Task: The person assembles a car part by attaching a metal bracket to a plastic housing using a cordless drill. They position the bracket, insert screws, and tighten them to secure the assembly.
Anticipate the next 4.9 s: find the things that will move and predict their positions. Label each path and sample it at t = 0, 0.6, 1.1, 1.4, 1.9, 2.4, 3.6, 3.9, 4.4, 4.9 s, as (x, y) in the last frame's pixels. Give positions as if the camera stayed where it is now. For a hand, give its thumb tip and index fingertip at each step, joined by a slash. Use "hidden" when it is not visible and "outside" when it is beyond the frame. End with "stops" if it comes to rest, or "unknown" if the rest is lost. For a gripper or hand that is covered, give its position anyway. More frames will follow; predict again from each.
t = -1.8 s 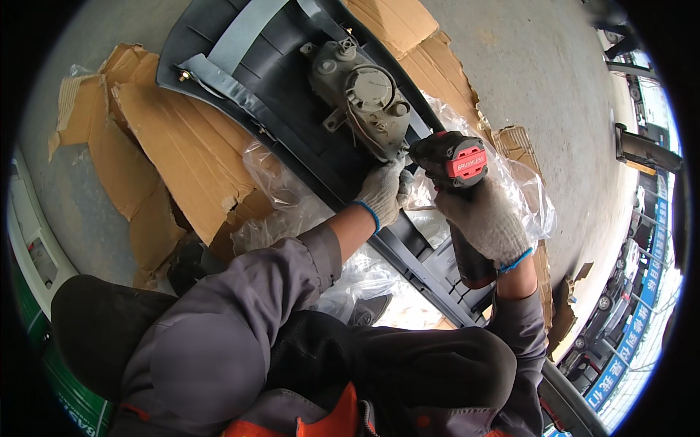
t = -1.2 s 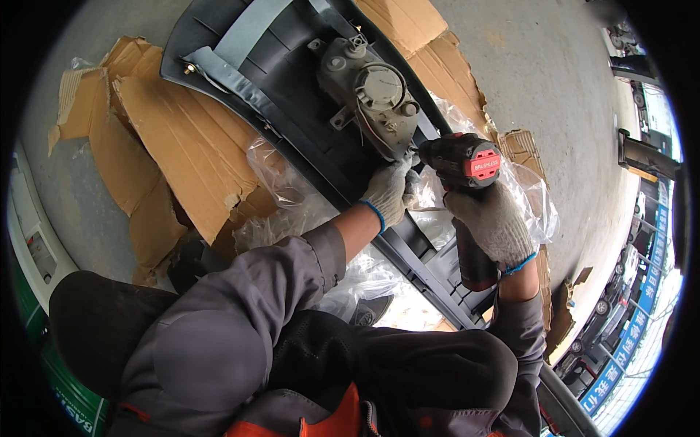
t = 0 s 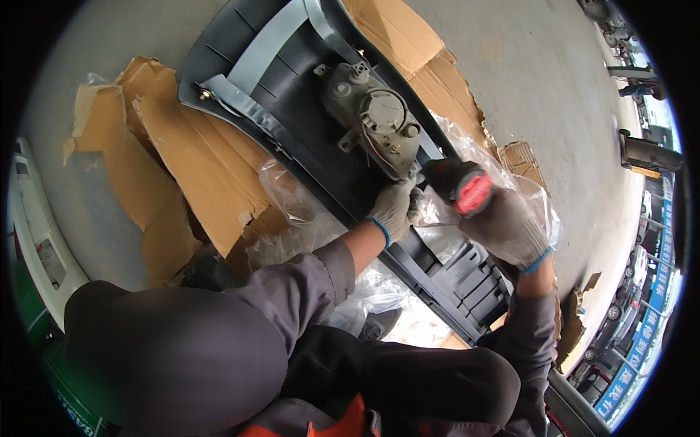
black and red cordless drill: (465, 197) (456, 276) (438, 298) (438, 298) (438, 298) (438, 298) (442, 263) (473, 267) outside (324, 59)
handful of small metal screws and clips: hidden (409, 212) (414, 223) (415, 227) (419, 225) hidden hidden hidden hidden hidden
left hand: (412, 172)/(416, 184) (413, 184)/(441, 191) (422, 198)/(446, 206) (429, 204)/(449, 211) (430, 201)/(451, 210) (427, 220)/(438, 225) (468, 129)/(487, 153) (298, 85)/(306, 89) (315, 71)/(325, 73) (319, 66)/(325, 68)
right hand: (464, 221)/(468, 194) (435, 286)/(449, 263) (443, 255)/(458, 238) (431, 239)/(437, 230) (437, 244)/(446, 230) (439, 239)/(444, 237) (400, 285)/(426, 271) (454, 276)/(481, 258) (450, 28)/(443, 29) (374, 93)/(378, 87)

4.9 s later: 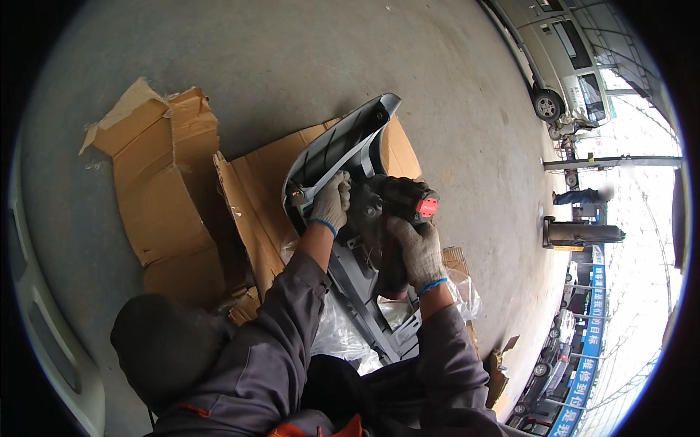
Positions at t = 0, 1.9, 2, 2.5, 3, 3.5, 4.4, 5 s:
black and red cordless drill: (400, 216) (387, 214) (389, 214) (388, 208) (385, 200) (380, 202) (384, 193) (386, 189)
left hand: (339, 172)/(344, 176) (341, 175)/(343, 183) (345, 175)/(347, 182) (351, 185)/(352, 190) (348, 183)/(353, 191) (340, 188)/(342, 191) (349, 186)/(346, 192) (349, 186)/(349, 194)
right hand: (395, 223)/(393, 215) (377, 221)/(380, 210) (378, 220)/(382, 213) (379, 213)/(381, 213) (374, 208)/(380, 205) (371, 210)/(377, 208) (374, 201)/(382, 200) (377, 197)/(381, 198)

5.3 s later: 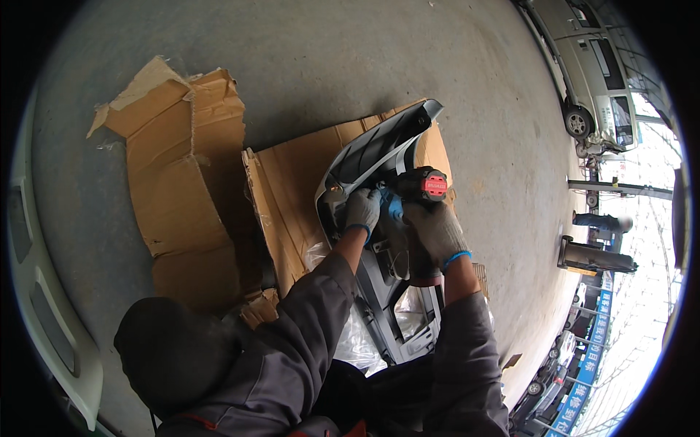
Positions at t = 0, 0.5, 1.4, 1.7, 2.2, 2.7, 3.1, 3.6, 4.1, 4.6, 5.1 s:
black and red cordless drill: (422, 202) (421, 200) (421, 197) (414, 199) (461, 223) (483, 330) (437, 363) (474, 385) stops
left hand: (379, 188)/(377, 195) (376, 189)/(376, 198) (377, 189)/(375, 199) (375, 188)/(375, 196) (375, 182)/(372, 190) (393, 177)/(398, 184) (457, 261)/(471, 270) (439, 281)/(455, 295) (432, 278)/(451, 293) (438, 286)/(452, 299) (441, 292)/(453, 303)
right hand: (410, 209)/(413, 207) (409, 207)/(411, 207) (408, 207)/(411, 207) (402, 209)/(408, 207) (427, 210)/(431, 204) (437, 318)/(459, 305) (386, 355)/(415, 350) (420, 354)/(442, 338) (435, 324)/(447, 314) (437, 320)/(444, 312) (429, 322)/(440, 313)

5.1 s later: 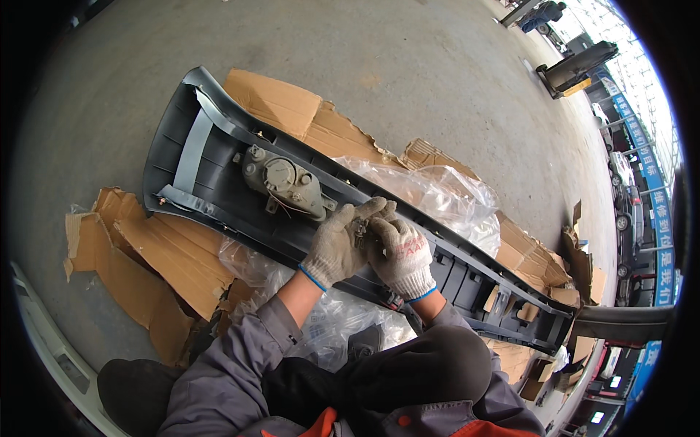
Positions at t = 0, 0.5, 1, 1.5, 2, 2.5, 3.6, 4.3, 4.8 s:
black and red cordless drill: (398, 304) (398, 304) (398, 304) (398, 304) (398, 284) (353, 263) (278, 245) (297, 255) (289, 253)
left hand: (348, 203)/(382, 203) (347, 202)/(379, 202) (378, 231)/(386, 228) (361, 232)/(365, 235) (329, 241)/(337, 242) (242, 200)/(247, 200) (262, 205)/(267, 209) stops
right hand: (371, 243)/(374, 225) (379, 237)/(380, 225) (394, 232)/(399, 229) (392, 272)/(399, 250) (402, 306)/(423, 283) (339, 301)/(342, 283) (298, 282)/(303, 238) (323, 288)/(319, 263) (315, 287)/(313, 258)

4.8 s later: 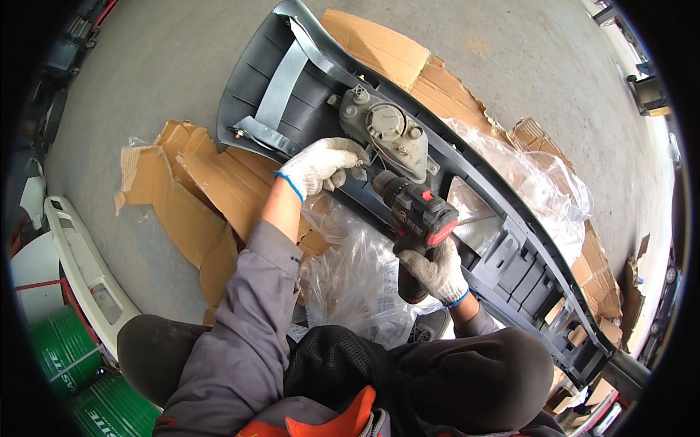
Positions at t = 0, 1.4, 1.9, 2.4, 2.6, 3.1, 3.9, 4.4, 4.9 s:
black and red cordless drill: (419, 219) (389, 189) (318, 179) (312, 186) (308, 188) (310, 190) (312, 190) (293, 161) (538, 302)
left hand: (354, 159)/(363, 158) (352, 145)/(358, 151) (355, 155)/(353, 159) (357, 154)/(350, 160) (356, 155)/(349, 162) (357, 156)/(349, 162) (360, 158)/(351, 164) (358, 153)/(357, 154) (340, 150)/(338, 148)
right hand: (402, 257)/(406, 223) (412, 224)/(420, 197) (403, 177)/(410, 167) (396, 172)/(408, 165) (395, 176)/(405, 170) (396, 176)/(407, 169) (401, 183)/(405, 167) (396, 190)/(408, 180) (477, 324)/(492, 296)

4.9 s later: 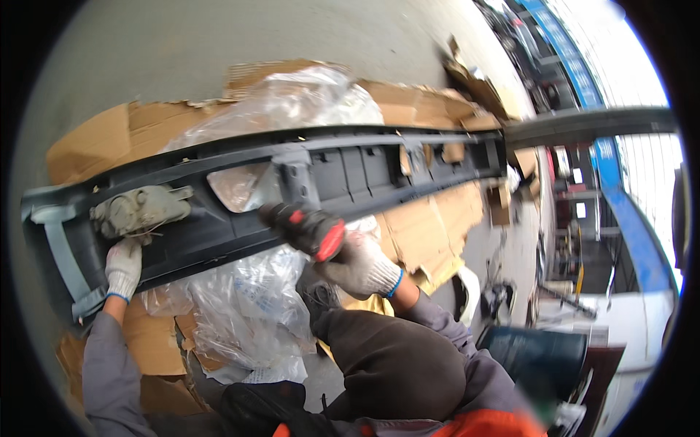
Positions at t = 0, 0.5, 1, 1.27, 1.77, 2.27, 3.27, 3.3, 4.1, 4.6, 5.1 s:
black and red cordless drill: (310, 233) (426, 312) (410, 377) (429, 380) (458, 279) (445, 226) (455, 225) (455, 224) (496, 192) stops
left hand: (136, 244)/(135, 242) (131, 238)/(129, 235) (136, 226)/(134, 222) (140, 230)/(138, 226) (116, 244)/(112, 243) (155, 357)/(152, 355) (458, 173)/(460, 174) (457, 173)/(459, 175) (455, 163)/(458, 180) stops
right hand: (320, 264)/(311, 234) (410, 319)/(413, 316) (389, 384)/(394, 387) (412, 380)/(420, 385) (444, 286)/(457, 284) (432, 241)/(449, 231) (441, 239)/(455, 230) (442, 239)/(456, 231) (461, 192)/(459, 176) (464, 190)/(463, 176) (468, 188)/(466, 178)

